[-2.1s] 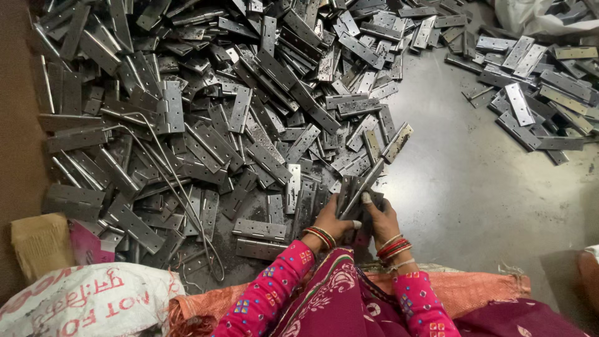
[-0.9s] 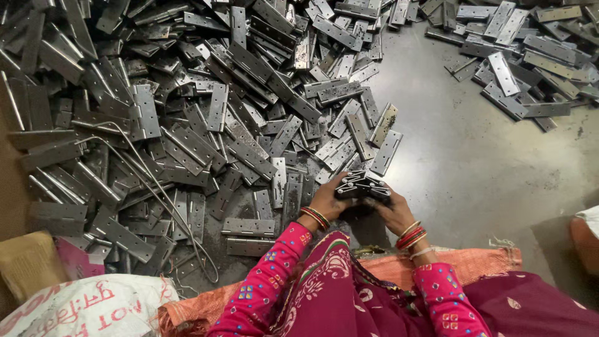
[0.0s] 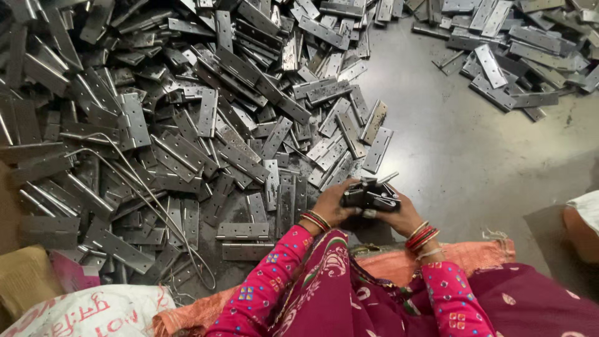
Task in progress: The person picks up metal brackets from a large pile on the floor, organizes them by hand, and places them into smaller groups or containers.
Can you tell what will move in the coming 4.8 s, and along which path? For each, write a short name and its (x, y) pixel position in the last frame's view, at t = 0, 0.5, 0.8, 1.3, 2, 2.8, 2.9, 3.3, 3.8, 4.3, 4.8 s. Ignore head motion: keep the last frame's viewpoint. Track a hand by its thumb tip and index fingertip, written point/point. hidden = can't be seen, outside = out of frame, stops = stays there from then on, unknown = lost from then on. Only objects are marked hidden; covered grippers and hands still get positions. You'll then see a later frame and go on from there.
bunch of steel hinges: (371, 197) (404, 190) (378, 191) (391, 189) (373, 205) hidden hidden hidden hidden hidden hidden
grey steel hinge: hidden hidden hidden hidden hidden (367, 188) (368, 186) (377, 177) (394, 196) stops
left hand: (358, 212)/(358, 181) (374, 205)/(381, 163) (361, 197)/(361, 170) (368, 202)/(376, 159) (376, 200)/(358, 179) (352, 199)/(354, 185) (354, 195)/(355, 183) (369, 194)/(363, 187) (374, 181)/(374, 171) (315, 177)/(311, 161) (298, 152)/(295, 143)
right hand: (368, 213)/(372, 187) (394, 209)/(404, 173) (375, 205)/(377, 190) (386, 211)/(399, 171) (383, 188)/(370, 189) (409, 164)/(413, 151) (399, 184)/(404, 173) (412, 171)/(413, 166) (395, 176)/(390, 178) (383, 184)/(387, 185) (384, 183)/(387, 182)

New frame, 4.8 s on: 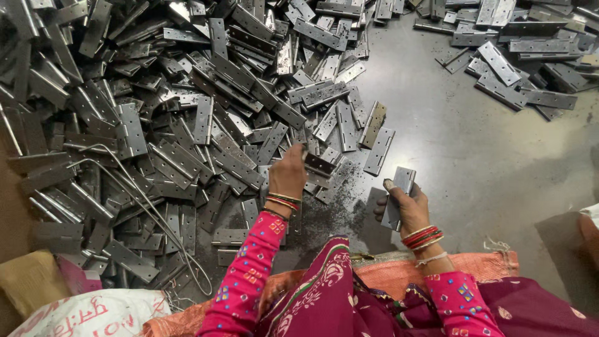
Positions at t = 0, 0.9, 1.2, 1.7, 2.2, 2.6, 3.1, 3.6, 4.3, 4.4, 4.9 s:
shiny steel hinge: (318, 165) (403, 197) (399, 199) (402, 198) (397, 198) (393, 200) hidden hidden hidden hidden hidden
dark steel hinge: (277, 211) (277, 211) (282, 204) (262, 223) (261, 216) (284, 210) (384, 214) (387, 213) stops
dark steel hinge: (293, 208) (293, 208) (293, 208) (293, 208) (293, 208) (293, 208) (293, 208) (293, 208) (296, 214) (279, 212) (263, 205)
left hand: (301, 153)/(298, 144) (301, 222)/(281, 206) (294, 219)/(277, 211) (276, 219)/(270, 213) (259, 201)/(258, 196) (297, 195)/(297, 181) (304, 196)/(291, 180) (309, 189)/(290, 171) (300, 194)/(298, 187) (305, 197)/(301, 193) (280, 189)/(275, 189)
right hand: (389, 185)/(392, 184) (401, 185)/(402, 177) (395, 188)/(398, 182) (399, 186)/(400, 181) (395, 186)/(399, 179) (390, 186)/(391, 181) (384, 190)/(382, 187) (389, 190)/(388, 188) stops

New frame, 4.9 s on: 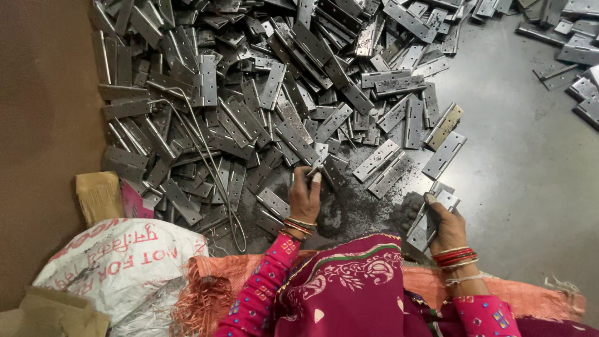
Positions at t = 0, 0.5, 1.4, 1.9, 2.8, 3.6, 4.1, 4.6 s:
dark steel hinge: (318, 175) (350, 196) (430, 221) (431, 220) (430, 220) (431, 219) hidden hidden
grey steel hinge: (297, 143) (297, 143) (297, 143) (298, 140) (308, 145) (349, 167) (428, 221) (426, 220)
left hand: (318, 174)/(312, 172) (360, 178)/(327, 169) (309, 143)/(282, 129) (302, 143)/(285, 126) (303, 144)/(295, 137) (363, 168)/(360, 160) (334, 173)/(317, 159) (321, 162)/(309, 155)
right hand: (433, 202)/(430, 197) (435, 200)/(422, 198) (423, 206)/(413, 206) (424, 207)/(414, 204) (423, 209)/(415, 207) (430, 201)/(418, 199) (425, 208)/(415, 206) (425, 208)/(413, 206)

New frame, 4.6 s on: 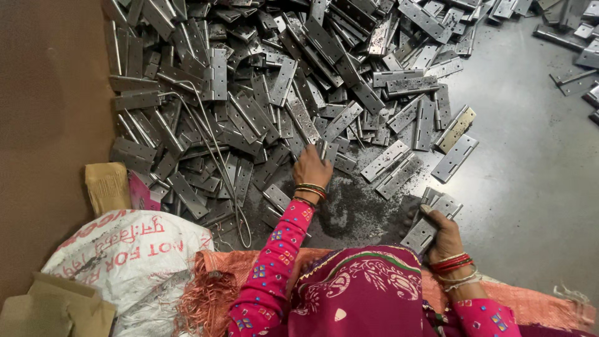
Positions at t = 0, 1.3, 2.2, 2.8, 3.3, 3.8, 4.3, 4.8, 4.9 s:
grey steel hinge: (431, 223) (449, 217) hidden hidden hidden hidden hidden hidden hidden
shiny steel hinge: (327, 154) (394, 183) (455, 217) (455, 216) (455, 216) (452, 215) (429, 221) (429, 219) (432, 217)
grey steel hinge: (277, 198) (277, 198) (277, 198) (277, 198) (282, 189) (336, 188) (451, 218) stops
grey steel hinge: (271, 217) (271, 217) (271, 217) (271, 217) (271, 217) (271, 217) (271, 217) (271, 217) (283, 232)
left hand: (326, 160)/(314, 152) (401, 178)/(385, 162) (380, 197)/(381, 183) (290, 204)/(300, 195) (303, 185)/(292, 178) (349, 170)/(350, 169) (419, 202)/(418, 190) (296, 229)/(304, 214) (294, 230)/(300, 216)
right hand: (430, 211)/(418, 208) (443, 204)/(429, 199) (456, 207)/(444, 201) (455, 204)/(447, 201) (456, 205)/(447, 200) (453, 205)/(445, 201) (458, 205)/(446, 196) (464, 204)/(452, 201) (468, 203)/(455, 201)

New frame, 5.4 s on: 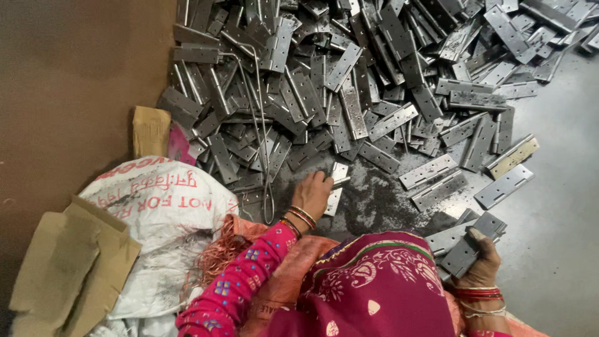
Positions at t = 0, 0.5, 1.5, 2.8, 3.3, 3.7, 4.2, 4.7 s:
grey steel hinge: (335, 184) (329, 181) (383, 185) (388, 212) stops
grey steel hinge: (335, 192) (335, 192) (335, 192) (327, 176) (312, 167) (344, 175) (453, 227) hidden
left hand: (327, 188)/(328, 183) (335, 179)/(328, 171) (391, 189)/(382, 179) (322, 184)/(318, 177) (305, 169)/(298, 159) (342, 167)/(350, 168) (424, 266)/(432, 236) (367, 275)/(383, 245)
right hand: (480, 233)/(469, 228) (479, 237)/(466, 232) (475, 232)/(462, 228) (463, 237)/(455, 234) (465, 238)/(454, 234) (466, 238)/(457, 234) (437, 222)/(414, 214) outside

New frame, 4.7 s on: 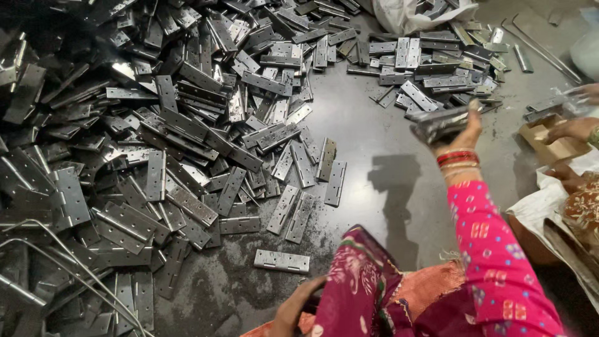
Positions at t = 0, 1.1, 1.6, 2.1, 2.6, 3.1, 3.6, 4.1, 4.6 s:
grey steel hinge: (282, 261) (282, 261) (282, 261) (282, 261) (282, 261) (301, 260) (278, 243) (365, 239) (363, 236)
speckled steel hinge: (299, 217) (299, 217) (299, 217) (299, 217) (299, 217) (299, 217) (299, 217) (299, 217) (308, 205)
left hand: (329, 315)/(322, 277) outside outside (177, 279)/(173, 272) (283, 261)/(288, 246) (286, 270)/(289, 259) (273, 247)/(263, 244) (307, 229)/(296, 215) (301, 220)/(290, 214)
right hand: (476, 103)/(450, 107) outside/(299, 316) outside outside (336, 227)/(337, 225) (340, 229)/(341, 226) (337, 229)/(338, 222) (344, 228)/(344, 231) (342, 234)/(343, 230)

